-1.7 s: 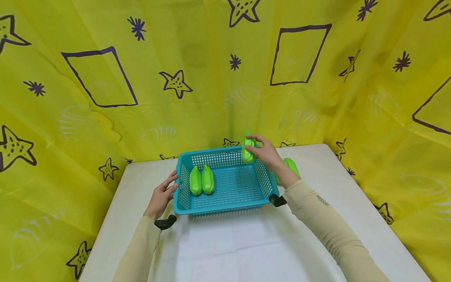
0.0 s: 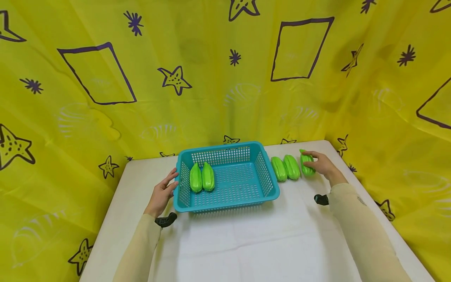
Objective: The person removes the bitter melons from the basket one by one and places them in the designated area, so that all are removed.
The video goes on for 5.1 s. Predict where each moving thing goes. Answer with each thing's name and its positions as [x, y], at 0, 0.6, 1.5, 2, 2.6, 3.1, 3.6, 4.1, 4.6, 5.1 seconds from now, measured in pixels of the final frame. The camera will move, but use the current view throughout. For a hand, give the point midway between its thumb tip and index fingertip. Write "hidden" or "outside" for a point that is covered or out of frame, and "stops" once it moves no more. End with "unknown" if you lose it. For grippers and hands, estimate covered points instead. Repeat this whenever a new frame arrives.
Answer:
right hand: [307, 158] [305, 162] [309, 154] [305, 139] [286, 131] [269, 135] [256, 137] [247, 139] [232, 146] [220, 153]

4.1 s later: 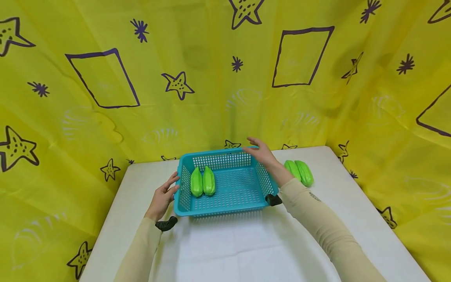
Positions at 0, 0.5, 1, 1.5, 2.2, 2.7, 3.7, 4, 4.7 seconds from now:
green bitter melon: [209, 182] [209, 182] [209, 182] [209, 182] [209, 182] [209, 182] [212, 182] [216, 180] [218, 178]
right hand: [248, 143] [234, 150] [221, 157] [215, 165] [209, 174] [207, 178] [208, 180] [212, 178] [215, 177]

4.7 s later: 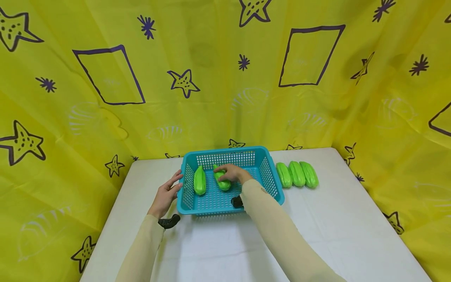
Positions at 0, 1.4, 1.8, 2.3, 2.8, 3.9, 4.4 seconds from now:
green bitter melon: [222, 178] [221, 161] [224, 157] [233, 156] [245, 160] [291, 182] [299, 196]
right hand: [219, 176] [219, 158] [222, 154] [231, 153] [243, 156] [291, 177] [299, 191]

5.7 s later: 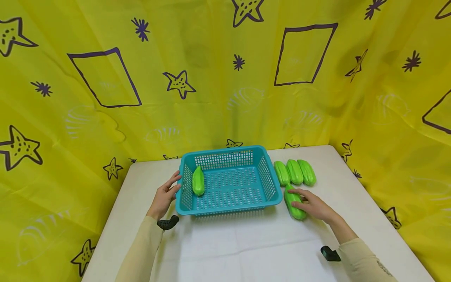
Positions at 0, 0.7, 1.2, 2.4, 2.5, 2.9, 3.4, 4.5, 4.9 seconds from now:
right hand: [294, 198] [294, 196] [302, 179] [262, 142] [255, 142] [233, 142] [217, 151] [204, 164] [201, 168]

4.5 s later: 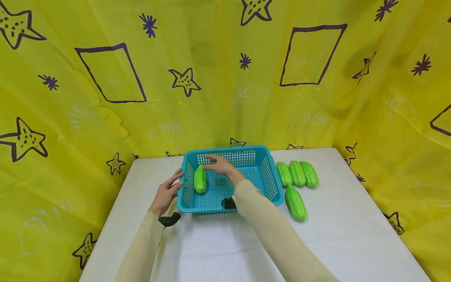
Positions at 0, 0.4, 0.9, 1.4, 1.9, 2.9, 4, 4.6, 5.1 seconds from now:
green bitter melon: [200, 179] [200, 179] [200, 179] [201, 179] [200, 180] [210, 178] [215, 165] [220, 154] [227, 153]
right hand: [207, 162] [204, 166] [201, 172] [199, 177] [199, 179] [207, 177] [212, 163] [220, 151] [227, 151]

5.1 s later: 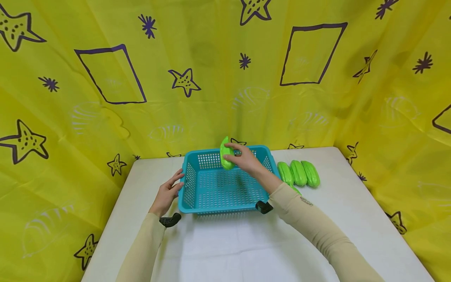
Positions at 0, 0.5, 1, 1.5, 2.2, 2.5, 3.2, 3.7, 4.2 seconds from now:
green bitter melon: [227, 154] [241, 156] [258, 161] [282, 171] [309, 183] [315, 190] [315, 202] stops
right hand: [227, 151] [243, 153] [261, 157] [285, 166] [313, 179] [319, 186] [317, 198] stops

